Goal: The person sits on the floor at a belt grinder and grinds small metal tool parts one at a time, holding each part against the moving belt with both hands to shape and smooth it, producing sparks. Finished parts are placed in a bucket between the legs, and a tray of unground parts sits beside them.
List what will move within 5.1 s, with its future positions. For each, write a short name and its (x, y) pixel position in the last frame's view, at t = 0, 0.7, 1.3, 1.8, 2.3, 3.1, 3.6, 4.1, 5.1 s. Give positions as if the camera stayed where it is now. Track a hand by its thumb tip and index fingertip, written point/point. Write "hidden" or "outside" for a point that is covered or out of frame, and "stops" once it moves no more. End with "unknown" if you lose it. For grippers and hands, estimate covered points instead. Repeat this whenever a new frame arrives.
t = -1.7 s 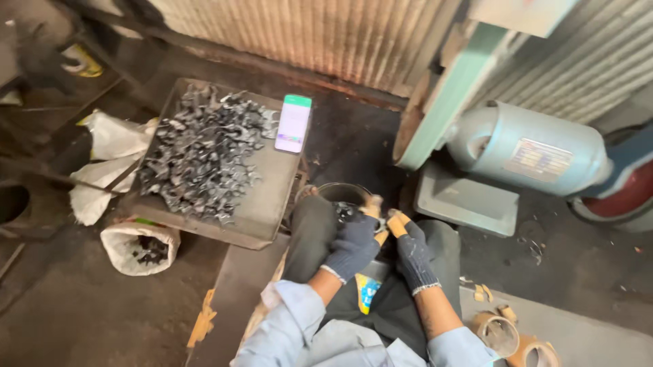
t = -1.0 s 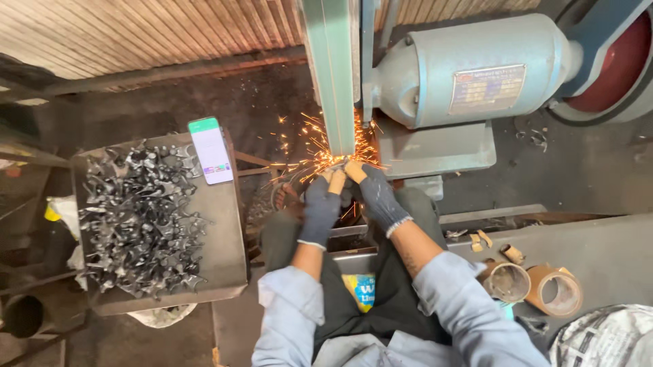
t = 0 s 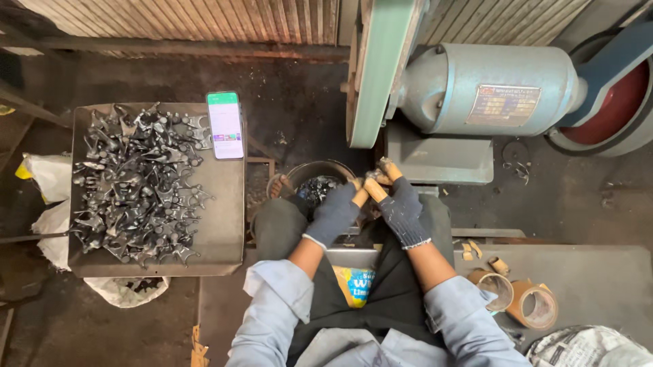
small forked metal part: (371, 177) (359, 158) (353, 152) (377, 159) (371, 161) (366, 196) (358, 161) (354, 174) (387, 154)
left hand: (365, 194)/(360, 182) (362, 171)/(355, 169) (350, 163)/(348, 158) (374, 170)/(372, 165) (369, 169)/(379, 160) (378, 219)/(371, 185) (360, 165)/(370, 164) (365, 196)/(351, 160) (381, 171)/(375, 158)
right hand: (371, 182)/(382, 161) (371, 153)/(355, 159) (357, 153)/(350, 157) (381, 168)/(377, 155) (363, 182)/(362, 162) (370, 197)/(355, 196) (353, 169)/(353, 170) (357, 177)/(349, 177) (396, 150)/(385, 149)

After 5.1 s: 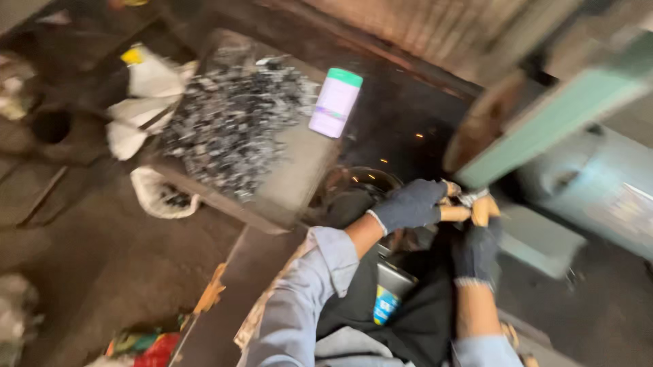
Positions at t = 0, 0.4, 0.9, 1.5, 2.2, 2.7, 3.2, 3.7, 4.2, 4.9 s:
small forked metal part: hidden (289, 147) (412, 216) (422, 185) (461, 196) (432, 183) (434, 187) (440, 187) (455, 196) (440, 195)
left hand: (454, 211)/(452, 195) (298, 157)/(300, 152) (407, 222)/(410, 212) (419, 193)/(419, 190) (458, 203)/(463, 202) (422, 196)/(417, 189) (427, 200)/(420, 193) (434, 191)/(442, 190) (453, 202)/(449, 197) (438, 199)/(448, 197)
right hand: (478, 199)/(467, 192) (385, 241)/(392, 225) (416, 220)/(408, 213) (431, 191)/(418, 190) (470, 202)/(469, 194) (433, 189)/(426, 187) (447, 188)/(434, 182) (443, 192)/(433, 188) (462, 204)/(455, 196) (433, 202)/(432, 190)

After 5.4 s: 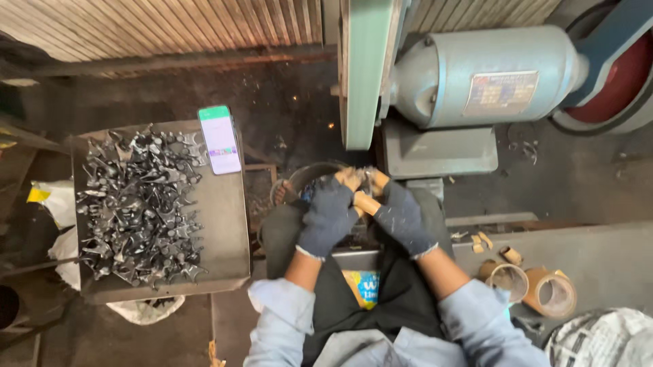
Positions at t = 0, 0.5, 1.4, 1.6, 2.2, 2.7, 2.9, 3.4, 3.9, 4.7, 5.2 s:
small forked metal part: (364, 181) (368, 166) (359, 161) (360, 159) (390, 148) hidden hidden hidden hidden hidden hidden
small forked metal part: hidden hidden hidden hidden hidden (196, 184) (268, 173) (355, 185) (351, 162) (375, 164) (350, 156)
left hand: (365, 207)/(362, 174) (370, 181)/(377, 171) (367, 185)/(369, 172) (356, 175)/(361, 177) (396, 164)/(390, 155) (205, 180)/(206, 183) (272, 189)/(268, 176) (354, 194)/(358, 195) (354, 170)/(358, 163) (377, 178)/(367, 161) (354, 169)/(349, 171)
right hand: (363, 201)/(364, 184) (367, 189)/(359, 172) (359, 168)/(351, 167) (360, 163)/(353, 166) (400, 139)/(395, 138) (342, 234)/(342, 213) (336, 218)/(337, 209) (361, 192)/(350, 186) (356, 162)/(348, 165) (381, 163)/(383, 147) (353, 154)/(350, 163)

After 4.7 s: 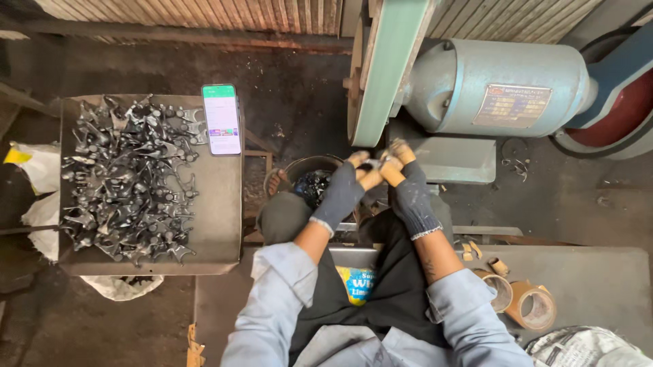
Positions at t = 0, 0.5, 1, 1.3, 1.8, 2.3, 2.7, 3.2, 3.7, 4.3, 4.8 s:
small forked metal part: (375, 163) (350, 152) (361, 152) (366, 159) (372, 152) (371, 174) (365, 161) (359, 186) (364, 158) (358, 170) (361, 160)
left hand: (376, 177)/(367, 159) (353, 166)/(347, 167) (356, 159)/(350, 153) (362, 165)/(366, 162) (371, 165)/(363, 165) (370, 194)/(366, 165) (364, 163)/(373, 156) (371, 203)/(350, 161) (365, 167)/(376, 160) (366, 199)/(361, 160) (369, 179)/(368, 181)
right hand: (383, 163)/(386, 146) (354, 151)/(350, 159) (372, 153)/(360, 150) (370, 159)/(362, 158) (379, 156)/(368, 154) (371, 183)/(371, 176) (360, 172)/(356, 160) (367, 183)/(356, 180) (360, 165)/(357, 157) (361, 175)/(352, 171) (369, 158)/(360, 162)

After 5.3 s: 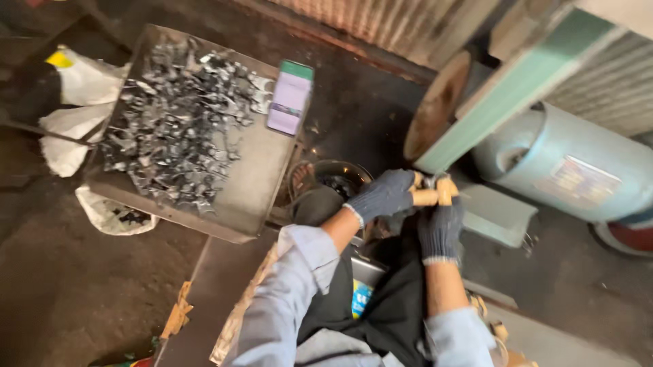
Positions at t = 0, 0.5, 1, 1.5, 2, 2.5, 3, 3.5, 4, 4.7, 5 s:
small forked metal part: (232, 153) (241, 152) (250, 151) (341, 187) (391, 222) (404, 172) (417, 176) (417, 196) (404, 174) (412, 186) (404, 169)
left hand: (429, 202)/(412, 196) (267, 137)/(265, 135) (261, 163)/(262, 158) (333, 185)/(333, 175) (378, 226)/(374, 220) (388, 179)/(385, 169) (401, 184)/(402, 183) (404, 206)/(401, 189) (398, 184)/(396, 179) (411, 183)/(413, 178) (401, 169)/(403, 161)
right hand: (441, 182)/(436, 176) (352, 242)/(364, 232) (350, 246)/(348, 226) (357, 216)/(356, 200) (388, 216)/(377, 215) (396, 172)/(379, 170) (414, 186)/(406, 179) (413, 197)/(424, 181) (402, 174)/(394, 177) (421, 185)/(415, 178) (408, 172)/(397, 171)

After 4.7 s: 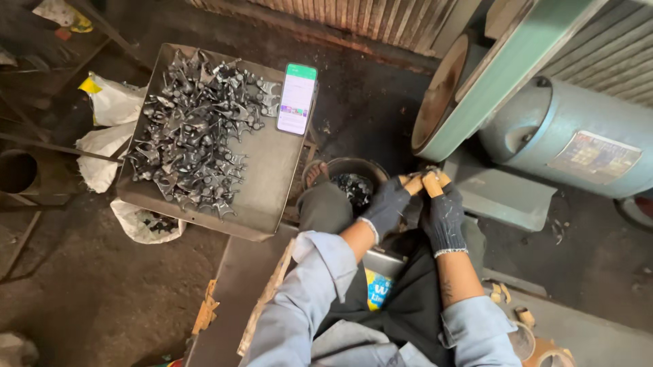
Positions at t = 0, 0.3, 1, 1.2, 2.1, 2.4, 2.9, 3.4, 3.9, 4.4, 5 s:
small forked metal part: (421, 174) (412, 159) (419, 194) (433, 175) (418, 209) (425, 177) (425, 184) (407, 182) (413, 186) (419, 185) (408, 169)
left hand: (423, 173)/(425, 168) (412, 160)/(414, 152) (416, 214)/(423, 187) (433, 191)/(441, 179) (426, 232)/(428, 196) (426, 193)/(434, 187) (420, 207)/(433, 186) (419, 206)/(423, 184) (411, 208)/(414, 198) (414, 207)/(410, 196) (410, 201)/(408, 188)
right hand: (432, 174)/(427, 168) (419, 162)/(409, 162) (422, 202)/(419, 195) (421, 187)/(413, 173) (426, 213)/(407, 201) (416, 194)/(413, 173) (414, 193)/(415, 175) (416, 181)/(405, 177) (413, 188)/(409, 185) (419, 184)/(422, 184) (412, 168)/(401, 173)

